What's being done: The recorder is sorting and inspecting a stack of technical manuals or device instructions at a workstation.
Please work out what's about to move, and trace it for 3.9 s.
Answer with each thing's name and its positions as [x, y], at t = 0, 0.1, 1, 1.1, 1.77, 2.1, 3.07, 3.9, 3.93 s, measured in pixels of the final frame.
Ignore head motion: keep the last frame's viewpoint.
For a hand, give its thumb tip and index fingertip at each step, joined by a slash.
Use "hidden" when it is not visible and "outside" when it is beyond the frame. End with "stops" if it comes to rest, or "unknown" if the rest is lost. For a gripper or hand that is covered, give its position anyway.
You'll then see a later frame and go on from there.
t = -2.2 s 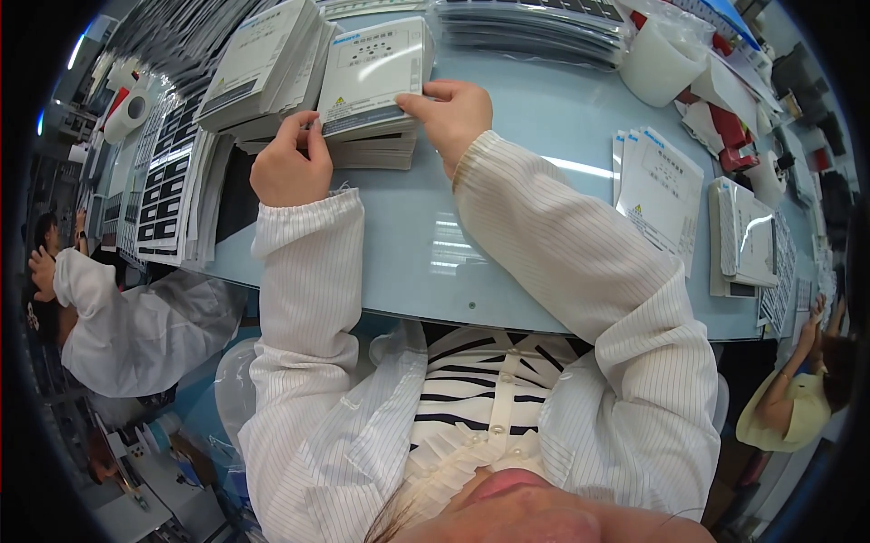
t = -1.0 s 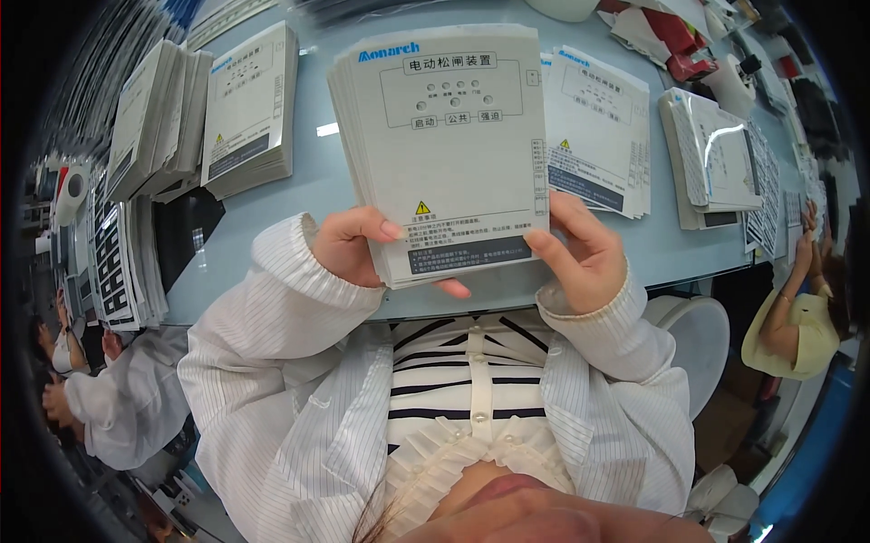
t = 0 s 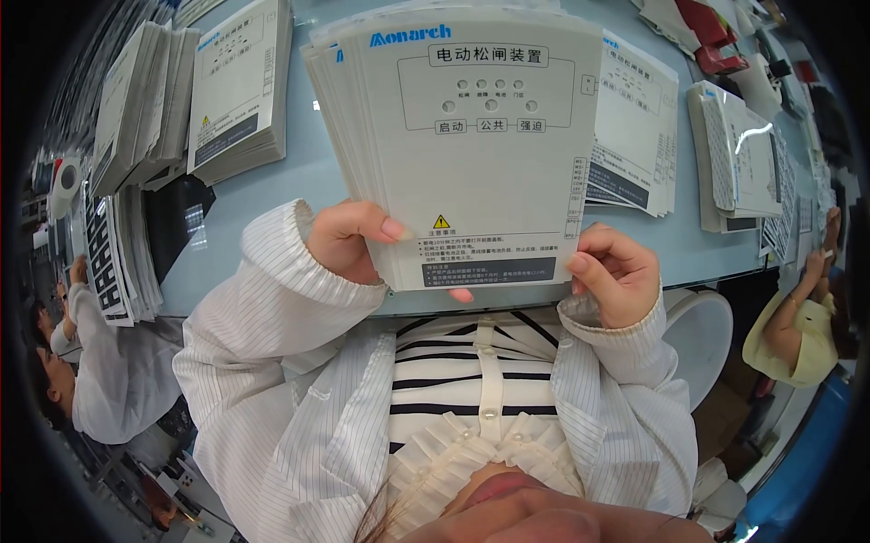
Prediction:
white printed Monarch sheet: [485, 157] [487, 158] [489, 155] [490, 156] [492, 155] [507, 144] [624, 127] hidden hidden
white printed Monarch sheet: hidden hidden hidden hidden hidden hidden [491, 168] [651, 108] [646, 110]
left hand: [403, 236]/[468, 189] [406, 234]/[469, 191] [408, 228]/[466, 187] [409, 228]/[465, 188] [411, 230]/[470, 186] [406, 230]/[466, 184] [423, 242]/[462, 192] [427, 235]/[464, 194] [427, 234]/[463, 194]
right hand: [571, 258]/[571, 252] [571, 261]/[571, 252] [570, 262]/[569, 254] [569, 262]/[567, 253] [571, 262]/[569, 254] [593, 242]/[589, 227] [571, 260]/[580, 256] [679, 191]/[682, 180] [679, 187]/[684, 177]

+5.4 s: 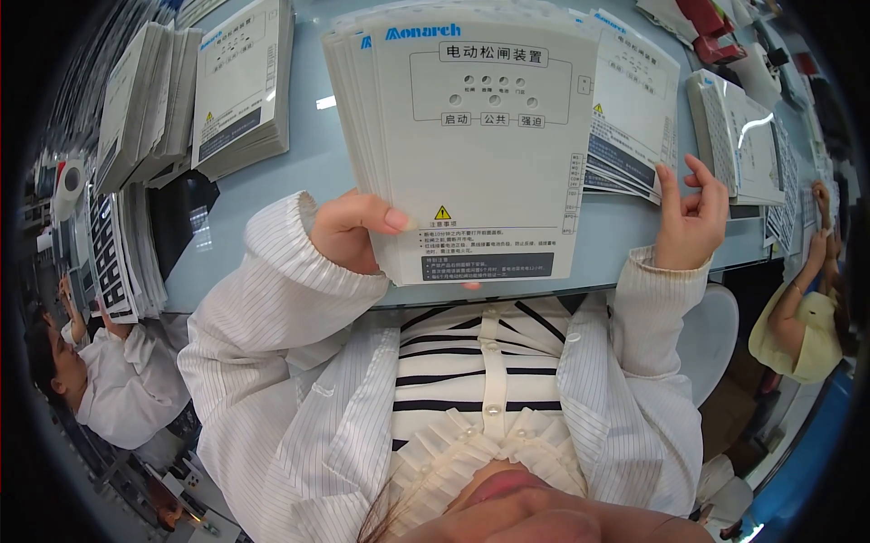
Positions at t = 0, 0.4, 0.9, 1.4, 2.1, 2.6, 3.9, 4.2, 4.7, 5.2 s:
white printed Monarch sheet: [488, 151] [493, 153] [541, 133] [634, 110] [634, 110] hidden hidden hidden hidden hidden
white printed Monarch sheet: hidden hidden hidden [497, 154] [510, 159] [636, 107] hidden hidden hidden hidden
white printed Monarch sheet: hidden hidden hidden hidden hidden [484, 154] [640, 108] [631, 109] [631, 109] hidden
white printed Monarch sheet: hidden hidden hidden hidden hidden hidden [479, 151] [485, 154] [497, 155] [642, 108]
left hand: [399, 223]/[456, 184] [402, 223]/[449, 177] [408, 221]/[447, 174] [425, 225]/[465, 172] [426, 230]/[460, 182] [429, 227]/[465, 183] [408, 231]/[454, 186] [415, 219]/[463, 183] stops
right hand: [669, 169]/[688, 162] [569, 248]/[574, 239] [622, 207]/[623, 198] [660, 175]/[681, 167] [581, 241]/[581, 237] [680, 172]/[688, 165] [681, 175]/[687, 168] [616, 207]/[626, 197] [577, 242]/[576, 235] [678, 181]/[691, 173]

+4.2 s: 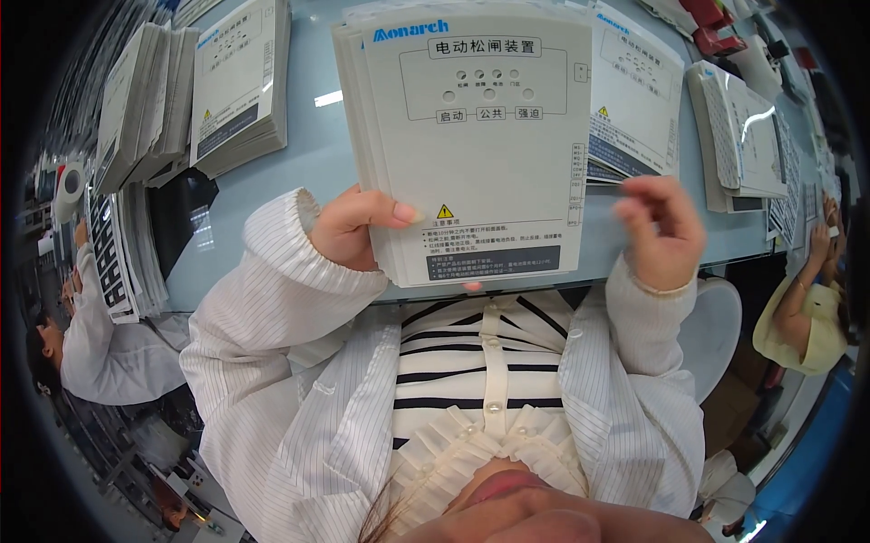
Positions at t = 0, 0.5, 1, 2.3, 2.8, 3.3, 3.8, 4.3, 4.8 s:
stack of white printed Monarch sheets: [469, 147] [471, 148] [467, 150] [466, 146] [474, 151] [481, 155] stops
white printed Monarch sheet: [485, 147] [498, 147] [642, 100] hidden hidden hidden hidden hidden hidden
white printed Monarch sheet: hidden hidden [481, 151] [638, 101] [634, 116] [634, 116] hidden hidden hidden
white printed Monarch sheet: hidden hidden hidden [482, 147] [491, 153] [505, 157] [652, 106] [636, 113] [636, 113]
white printed Monarch sheet: hidden hidden hidden hidden hidden hidden [488, 155] [494, 163] [510, 163]
left hand: [414, 213]/[464, 177] [414, 212]/[458, 165] [418, 212]/[452, 172] [432, 195]/[461, 170] [423, 182]/[458, 165] [415, 168]/[459, 158] [396, 158]/[464, 156] [414, 189]/[477, 186] [415, 190]/[475, 183]
right hand: [619, 200]/[629, 189] [579, 234]/[578, 228] [680, 173]/[693, 165] [677, 178]/[678, 165] [630, 203]/[639, 187] [579, 231]/[575, 222] [684, 169]/[691, 158] [624, 207]/[637, 190] [591, 226]/[586, 217]

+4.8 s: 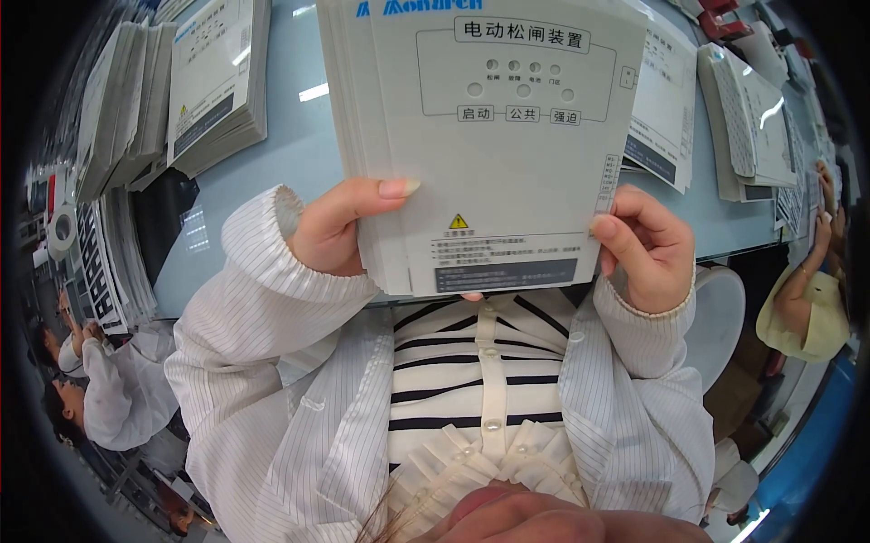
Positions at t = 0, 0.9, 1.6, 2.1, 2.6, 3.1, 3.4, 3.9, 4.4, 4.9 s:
stack of white printed Monarch sheets: [476, 143] [464, 143] [449, 131] [458, 132] [460, 138] [454, 139] [460, 139] [463, 138] [445, 133] [459, 133]
white printed Monarch sheet: [511, 149] [637, 85] hidden hidden hidden hidden hidden hidden hidden hidden
white printed Monarch sheet: hidden [482, 144] [608, 90] [637, 84] [642, 87] [642, 87] hidden hidden hidden hidden
white printed Monarch sheet: hidden hidden [464, 122] [469, 129] [474, 134] [503, 124] [668, 81] [650, 77] [650, 77] hidden
white printed Monarch sheet: hidden hidden hidden hidden hidden hidden [469, 139] [479, 140] [521, 125] [645, 82]
left hand: [402, 181]/[472, 173] [414, 190]/[459, 166] [394, 151]/[447, 142] [367, 161]/[445, 153] [367, 184]/[435, 166] [367, 185]/[429, 157] [370, 187]/[431, 159] [399, 193]/[446, 170] [396, 192]/[452, 174] [408, 191]/[460, 162]
right hand: [601, 218]/[596, 209] [592, 235]/[600, 219] [666, 179]/[666, 170] [691, 150]/[703, 140] [570, 246]/[579, 237] [606, 220]/[610, 209] [697, 166]/[705, 155] [581, 237]/[594, 211] [617, 213]/[624, 199] [676, 164]/[700, 150]

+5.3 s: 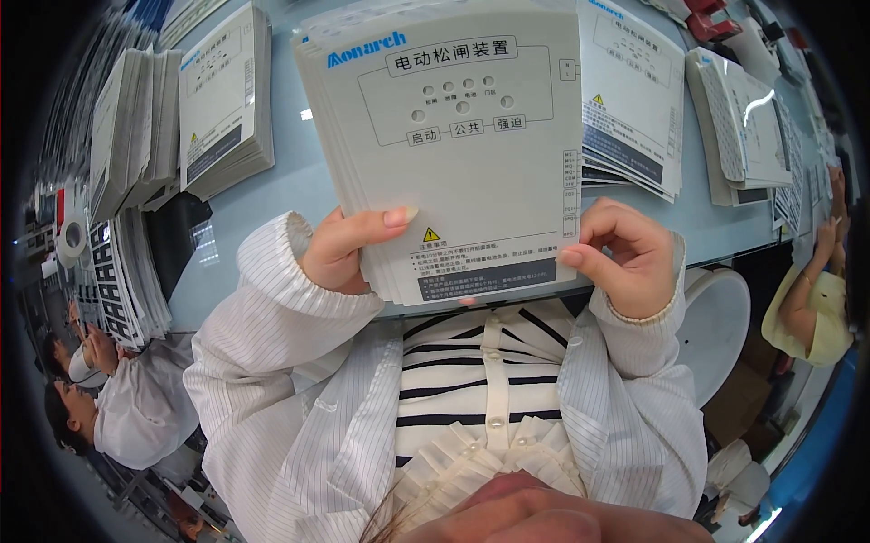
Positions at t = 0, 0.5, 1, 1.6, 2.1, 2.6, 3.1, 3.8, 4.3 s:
white printed Monarch sheet: [466, 159] [468, 158] [471, 161] [475, 162] [659, 85] [622, 99] [622, 99] hidden hidden
white printed Monarch sheet: hidden hidden hidden hidden [458, 152] [467, 168] [474, 161] [624, 94] [624, 94]
left hand: [408, 214]/[449, 179] [397, 200]/[442, 175] [392, 188]/[453, 187] [395, 184]/[464, 186] [392, 196]/[451, 188] [377, 216]/[430, 194] [377, 215]/[429, 194] [401, 217]/[438, 190] [403, 211]/[444, 190]
right hand: [563, 255]/[574, 245] [568, 252]/[572, 248] [570, 269]/[569, 260] [575, 264]/[571, 255] [680, 172]/[681, 162] [599, 226]/[611, 201] [565, 258]/[570, 240] [653, 175]/[679, 157] [563, 257]/[571, 251]

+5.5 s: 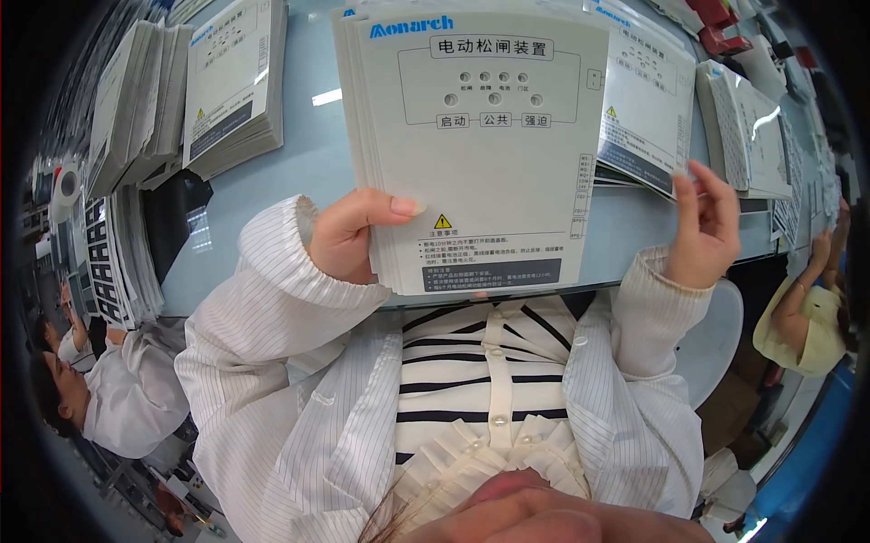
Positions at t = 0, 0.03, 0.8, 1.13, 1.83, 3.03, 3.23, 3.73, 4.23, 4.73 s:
white printed Monarch sheet: [488, 153] [489, 154] [501, 146] [646, 93] [643, 98] hidden hidden hidden hidden hidden
white printed Monarch sheet: hidden hidden hidden [480, 147] [491, 152] [645, 108] [645, 108] [645, 108] hidden hidden
white printed Monarch sheet: hidden hidden hidden hidden hidden [494, 154] [493, 157] [508, 146] [653, 94] [641, 106]
left hand: [399, 203]/[448, 179] [401, 204]/[448, 179] [391, 191]/[443, 182] [398, 191]/[463, 184] [407, 201]/[453, 186] [412, 198]/[451, 182] [415, 201]/[455, 182] [403, 198]/[456, 186] [375, 189]/[429, 171] [396, 195]/[447, 176]
right hand: [671, 178]/[688, 168] [656, 187]/[672, 174] [598, 235]/[597, 232] [693, 180]/[691, 174] [581, 248]/[587, 222] [686, 173]/[699, 164] [607, 239]/[618, 213] [590, 250]/[596, 235] [690, 176]/[705, 166] [572, 263]/[581, 252]

